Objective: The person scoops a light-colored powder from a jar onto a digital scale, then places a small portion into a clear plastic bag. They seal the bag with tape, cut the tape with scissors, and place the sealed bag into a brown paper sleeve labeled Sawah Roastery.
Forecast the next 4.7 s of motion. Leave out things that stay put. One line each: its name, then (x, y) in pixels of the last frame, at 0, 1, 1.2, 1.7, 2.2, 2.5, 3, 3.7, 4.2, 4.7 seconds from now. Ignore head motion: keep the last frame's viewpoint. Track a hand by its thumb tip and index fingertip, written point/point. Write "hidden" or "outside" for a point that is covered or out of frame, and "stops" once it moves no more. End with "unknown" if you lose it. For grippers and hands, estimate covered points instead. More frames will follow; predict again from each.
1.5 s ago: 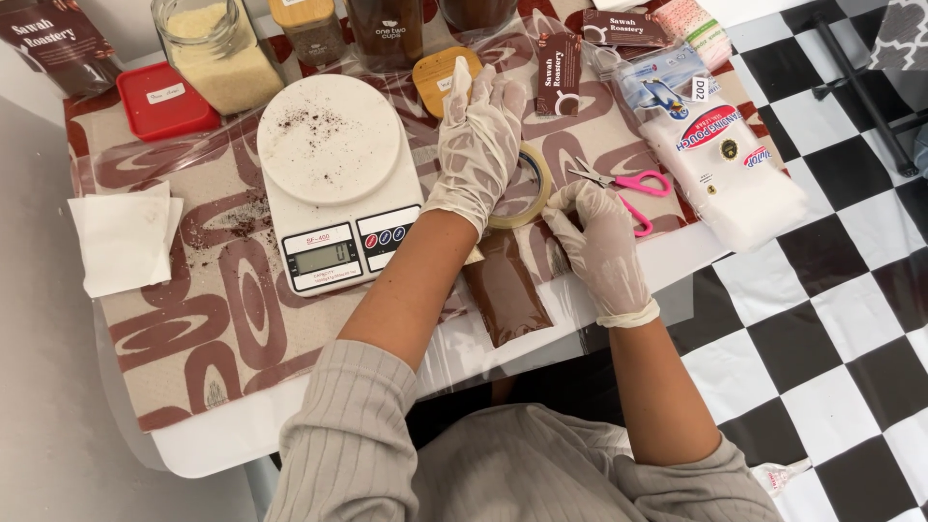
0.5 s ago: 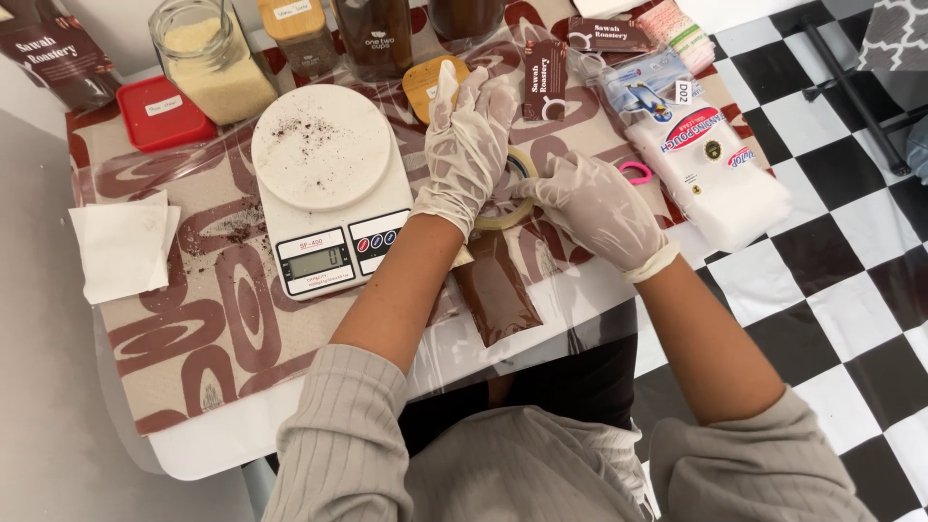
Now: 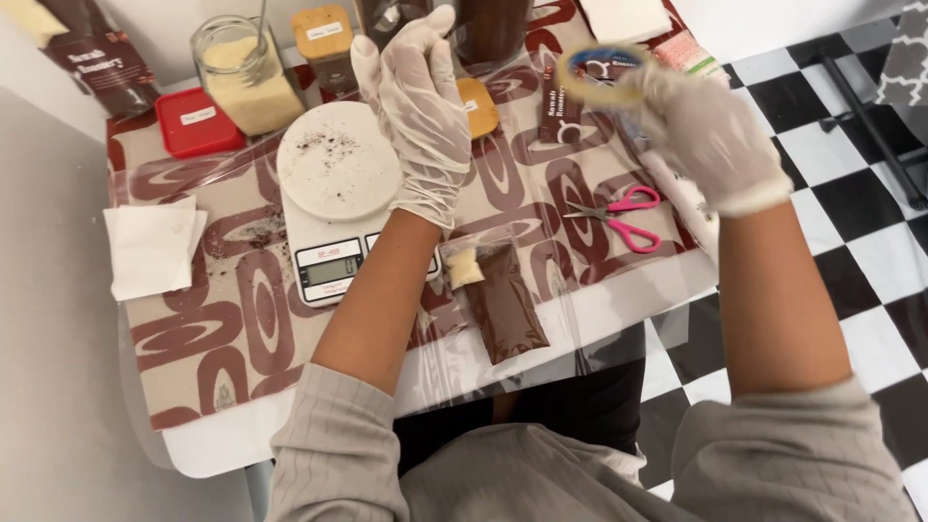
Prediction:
roll of clear tape: (606, 74) (579, 50) stops
brown Sawah Roastery label: (561, 110) (561, 110) (561, 110) (565, 123) (497, 297) (506, 297) hidden hidden hidden hidden
left hand: (433, 42)/(444, 46) (369, 204)/(367, 201) (352, 284)/(334, 258) (390, 304)/(388, 314) (422, 326)/(411, 327) (506, 249)/(486, 253) (529, 253)/(516, 244) (542, 275)/(542, 246) stops
right hand: (628, 104)/(622, 111) (604, 71)/(638, 1) (584, 108)/(586, 85) (564, 103)/(566, 83) (496, 278)/(463, 264) (484, 294)/(476, 267) (523, 300)/(530, 298) (536, 206)/(523, 187) (556, 202)/(547, 182) (576, 203)/(546, 137)

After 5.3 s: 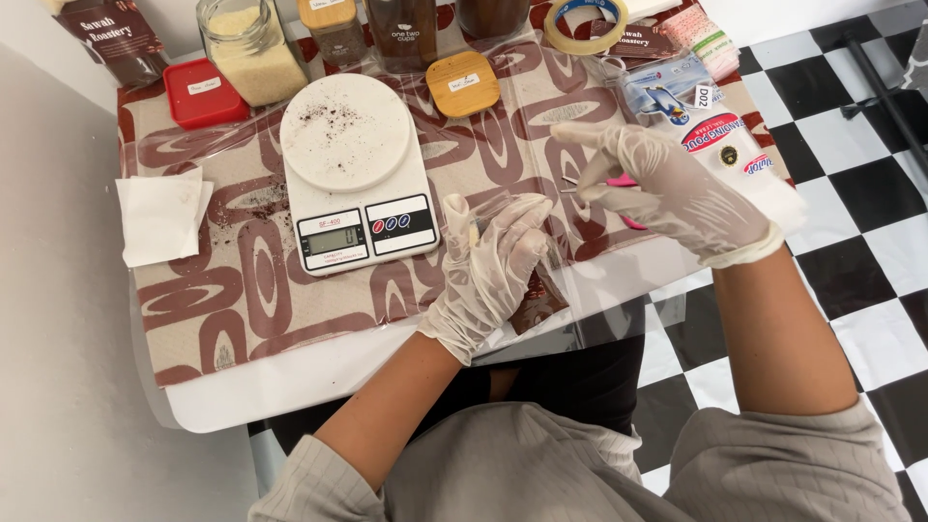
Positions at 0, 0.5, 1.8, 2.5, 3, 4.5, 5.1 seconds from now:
brown Sawah Roastery label: hidden (516, 271) (516, 271) (511, 264) (532, 257) (524, 274) (497, 278)
clear coffee pouch with small powder sachet: (538, 289) (538, 289) (538, 289) (514, 273) (524, 266) (518, 263) (501, 262)
left hand: (541, 250)/(550, 220) (503, 210)/(511, 216) (466, 282)/(479, 289) (479, 276)/(497, 283) (472, 200)/(493, 199) (490, 216)/(502, 220) (455, 228)/(472, 230)
right hand: (587, 203)/(548, 131) (623, 221)/(628, 213) (558, 269)/(574, 216) (569, 243)/(578, 197) (556, 247)/(566, 200) (547, 299)/(534, 284) (535, 276)/(531, 266)

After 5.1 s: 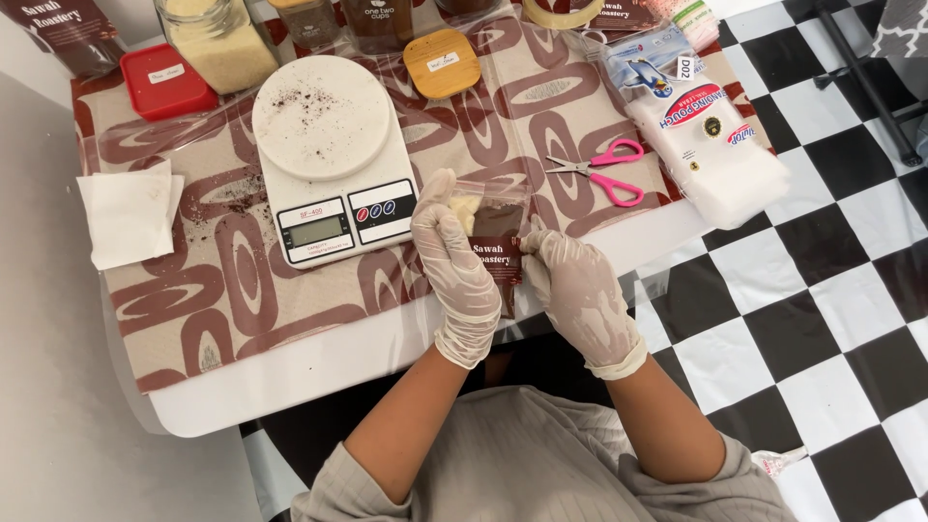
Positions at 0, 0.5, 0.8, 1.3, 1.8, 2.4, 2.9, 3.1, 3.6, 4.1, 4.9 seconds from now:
brown Sawah Roastery label: (493, 257) (489, 260) (486, 258) (482, 262) (474, 262) (475, 260) (468, 257) (465, 264) (454, 294) (460, 330) hidden
clear coffee pouch with small powder sachet: (493, 244) (490, 245) (487, 244) (483, 247) (475, 245) (476, 246) (469, 242) (466, 244) (467, 262) (416, 303) (416, 309)
left hand: (445, 210)/(462, 212) (433, 214)/(449, 209) (427, 214)/(441, 206) (418, 215)/(434, 206) (413, 215)/(426, 204) (411, 220)/(427, 210) (406, 227)/(422, 211) (408, 239)/(423, 228) (338, 249)/(358, 236) (348, 271)/(360, 234) (323, 268)/(307, 219)
right hand: (527, 257)/(522, 247) (524, 257)/(518, 235) (507, 263)/(503, 242) (506, 263)/(501, 243) (501, 271)/(504, 244) (506, 271)/(516, 264) (468, 267)/(492, 257) (465, 276)/(487, 256) (477, 288)/(505, 250) (432, 335)/(481, 283) (455, 348)/(454, 322)

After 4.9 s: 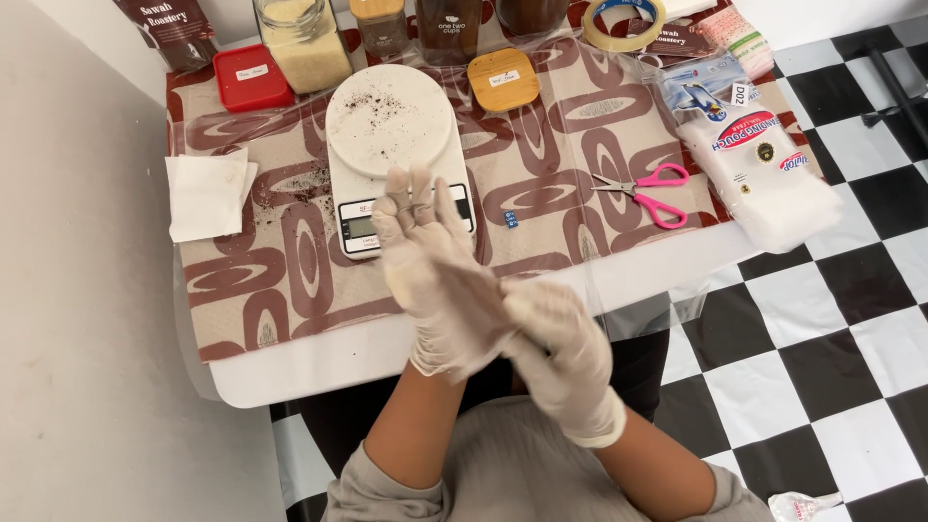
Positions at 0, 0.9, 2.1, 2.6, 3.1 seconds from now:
brown Sawah Roastery label: hidden (572, 231) (612, 227) (561, 247) (515, 264)
clear coffee pouch with small powder sachet: (468, 299) (544, 264) stops
left hand: (392, 249)/(382, 204) (421, 267)/(433, 243) (580, 216)/(593, 169) (566, 196)/(627, 190) (495, 252)/(467, 254)
right hand: (504, 338)/(507, 312) (565, 246)/(615, 178) (741, 222)/(785, 152) (794, 214)/(835, 162) (538, 245)/(544, 207)

